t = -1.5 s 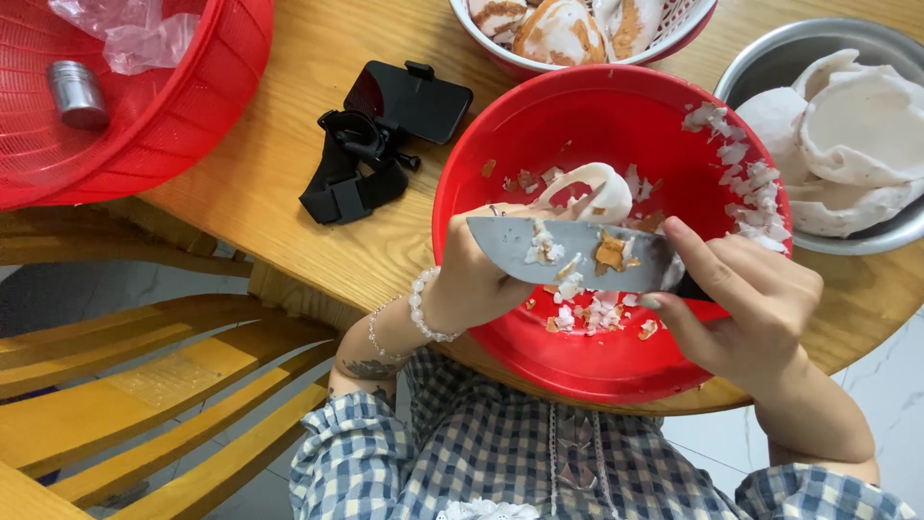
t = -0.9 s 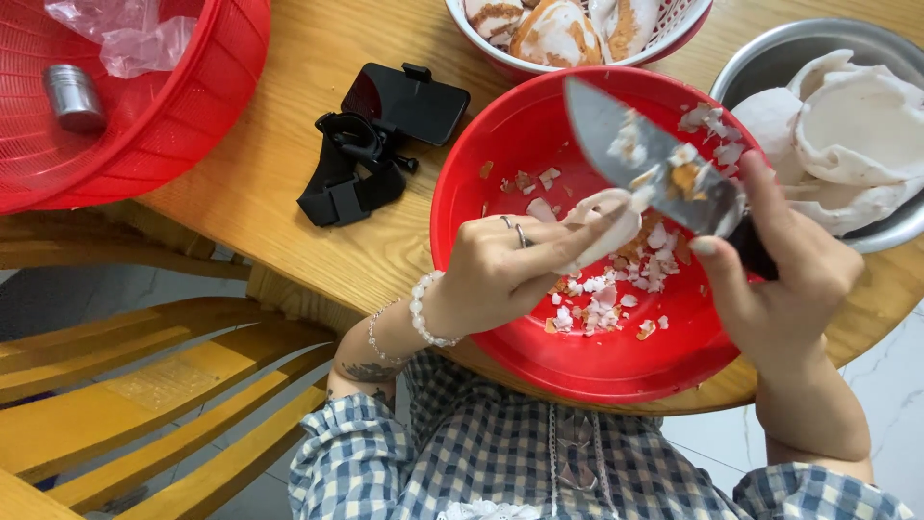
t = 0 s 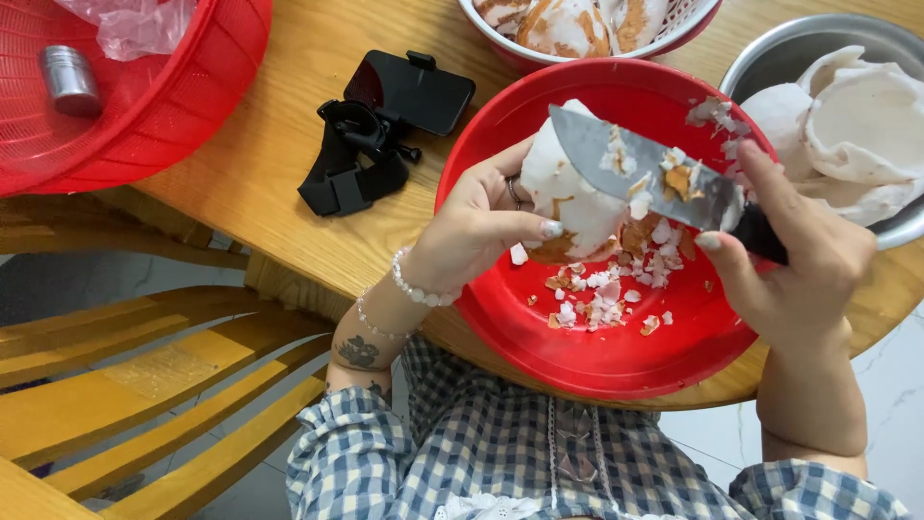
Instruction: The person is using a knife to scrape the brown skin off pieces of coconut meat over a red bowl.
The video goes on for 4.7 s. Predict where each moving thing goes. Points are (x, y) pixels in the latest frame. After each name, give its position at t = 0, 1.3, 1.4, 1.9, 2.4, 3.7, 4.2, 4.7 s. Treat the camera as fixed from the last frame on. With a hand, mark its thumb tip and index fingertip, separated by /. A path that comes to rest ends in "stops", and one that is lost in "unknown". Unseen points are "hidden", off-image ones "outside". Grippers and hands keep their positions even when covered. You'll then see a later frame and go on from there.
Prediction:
black-handled kitchen knife: (671, 185) (657, 194) (681, 175) (679, 225) (648, 208) (659, 234) (657, 256) (640, 264)
piece of white coconut meat with brown skin: (573, 188) (581, 216) (582, 208) (562, 171) (563, 181) (574, 168) (580, 184) (586, 196)
left hand: (556, 225)/(572, 133) (552, 201)/(557, 216) (552, 198)/(553, 219) (528, 164)/(563, 140) (534, 183)/(568, 146) (520, 167)/(564, 149) (544, 179)/(582, 163) (551, 187)/(591, 177)
right hand: (707, 239)/(750, 158) (689, 244)/(739, 173) (708, 242)/(765, 162) (727, 246)/(701, 199) (686, 259)/(695, 203) (719, 298)/(709, 229) (722, 320)/(695, 247) (706, 312)/(685, 253)

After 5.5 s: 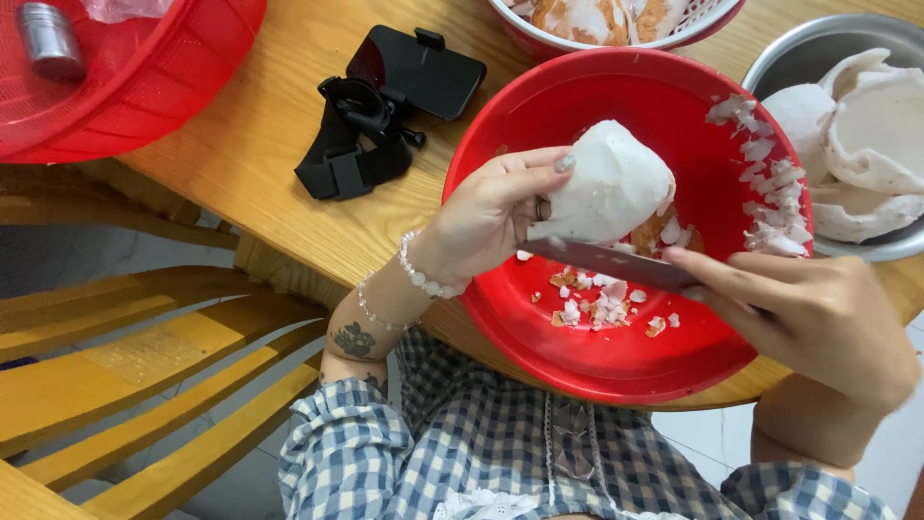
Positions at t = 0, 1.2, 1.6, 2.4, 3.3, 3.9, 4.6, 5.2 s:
black-handled kitchen knife: (644, 270) (663, 246) (685, 268) stops
piece of white coconut meat with brown skin: (606, 186) (547, 117) (543, 98) (580, 181) (578, 179) (584, 218) (636, 228) (683, 236)
left hand: (569, 168)/(610, 162) (502, 100)/(529, 77) (500, 77)/(530, 60) (554, 159)/(573, 156) (519, 167)/(557, 136) (507, 213)/(547, 179) (567, 250)/(587, 179) (595, 256)/(585, 216)
right hand: (710, 303)/(678, 256) (672, 294)/(696, 218) outside/(337, 461) (627, 233)/(652, 157) (692, 187)/(714, 143) (641, 343)/(617, 246) (713, 273)/(686, 242) (742, 252)/(764, 228)

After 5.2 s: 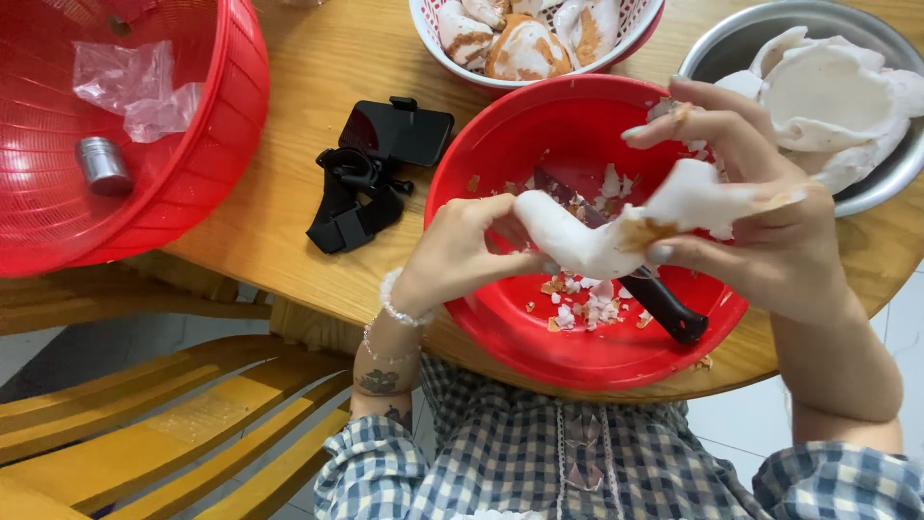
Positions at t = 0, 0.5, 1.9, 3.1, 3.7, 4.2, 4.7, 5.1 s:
black-handled kitchen knife: (624, 266) (624, 266) (608, 233) (604, 221) (602, 151) (587, 107) (585, 225) (588, 247)
piece of white coconut meat with brown skin: (614, 238) (539, 248) (490, 182) (507, 225) (526, 228) (527, 221) (526, 204) (529, 204)
left hand: (553, 268)/(540, 236) (552, 320)/(580, 216) (491, 190)/(493, 152) (525, 235)/(526, 202) (524, 247)/(550, 215) (535, 245)/(548, 208) (518, 243)/(534, 187) (527, 245)/(542, 206)
right hand: (648, 243)/(665, 221) (534, 256)/(564, 249) (642, 281)/(637, 234) (633, 273)/(643, 222) (586, 244)/(596, 242) (599, 149)/(556, 137) (636, 238)/(630, 211) (641, 258)/(635, 224)

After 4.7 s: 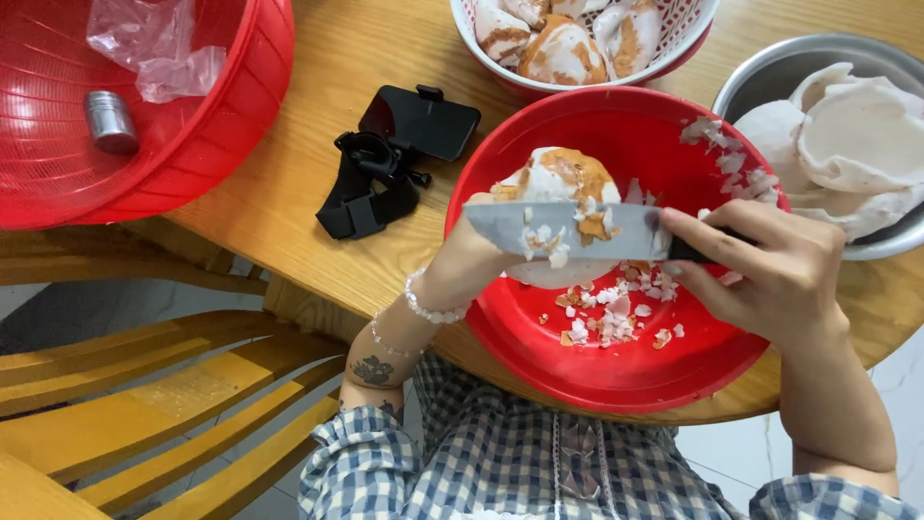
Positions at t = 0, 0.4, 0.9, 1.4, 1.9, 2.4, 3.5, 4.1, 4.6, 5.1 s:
black-handled kitchen knife: (614, 231) (616, 253) (610, 266) (607, 279) (606, 280) (604, 284) (613, 267) (590, 294) (601, 280) (587, 290)
piece of white coconut meat with brown skin: (563, 202) (566, 202) (576, 221) (578, 236) (581, 242) (574, 249) (572, 242) (582, 263) (576, 249) (586, 258)
left hand: (553, 241)/(571, 185) (559, 245)/(578, 206) (568, 284)/(591, 226) (566, 291)/(588, 247) (564, 295)/(591, 262) (566, 294)/(584, 278) (558, 294)/(582, 245) (572, 284)/(568, 277) (555, 291)/(564, 272) (577, 301)/(596, 278)
right hand: (670, 249)/(669, 221) (672, 271)/(672, 235) (656, 286)/(662, 251) (668, 295)/(663, 260) (669, 291)/(662, 261) (664, 298)/(657, 262) (682, 287)/(676, 249) (644, 308)/(644, 269) (666, 298)/(663, 257) (658, 304)/(641, 268)

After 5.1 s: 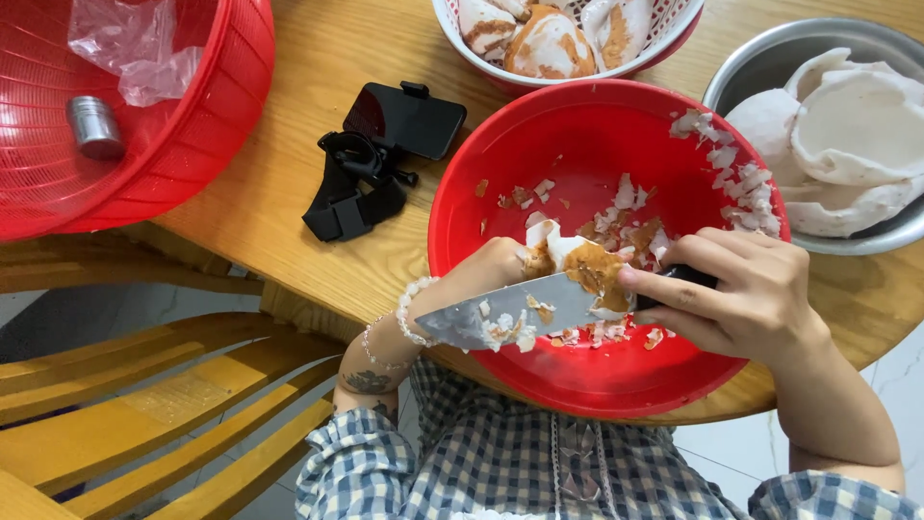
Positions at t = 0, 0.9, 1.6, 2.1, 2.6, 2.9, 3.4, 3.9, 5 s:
black-handled kitchen knife: (570, 299) (614, 236) (612, 239) (573, 212) (632, 186) (616, 190) (594, 284) (583, 292) (586, 321)
piece of white coconut meat with brown skin: (570, 264) (548, 266) (543, 256) (551, 270) (538, 245) (530, 231) (518, 220) (529, 231) (534, 246)
left hand: (562, 309)/(581, 285) (572, 291)/(585, 252) (569, 275)/(580, 245) (571, 294)/(581, 261) (559, 257)/(562, 233) (545, 236)/(546, 190) (538, 227)/(533, 198) (558, 265)/(563, 237) (555, 267)/(561, 231)
right hand: (642, 312)/(624, 275) (682, 265)/(622, 288) (599, 324)/(609, 260) (601, 269)/(640, 271) (653, 228)/(671, 177) (656, 251)/(659, 179) (636, 299)/(641, 245) (626, 304)/(621, 254) (641, 326)/(630, 276)

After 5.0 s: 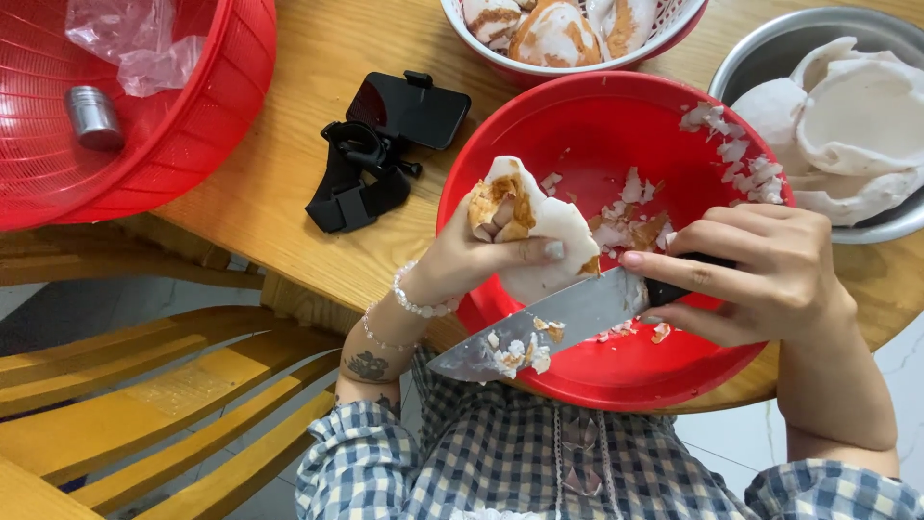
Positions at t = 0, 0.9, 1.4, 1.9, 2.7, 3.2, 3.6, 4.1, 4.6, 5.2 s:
black-handled kitchen knife: (589, 306) (589, 305) (587, 300) (593, 288) (577, 290) (602, 269) (592, 327) (584, 330) (624, 214) (610, 230)
piece of white coconut meat with brown skin: (537, 231) (537, 234) (539, 233) (539, 231) (536, 227) (530, 218) (538, 244) (540, 260) (548, 266) (549, 282)
left hand: (559, 252)/(564, 216) (560, 258)/(562, 224) (560, 260)/(566, 222) (562, 265)/(569, 228) (559, 252)/(566, 219) (547, 249)/(557, 215) (557, 254)/(565, 228) (564, 287)/(574, 270) (554, 273)/(568, 218) (578, 280)/(586, 253)
right hand: (644, 311)/(633, 261) (643, 311)/(635, 260) (636, 306)/(633, 260) (643, 298)/(644, 249) (614, 301)/(615, 254) (645, 292)/(660, 233) (651, 326)/(630, 271) (641, 331)/(626, 274) (693, 255)/(703, 170) (649, 270)/(645, 221)

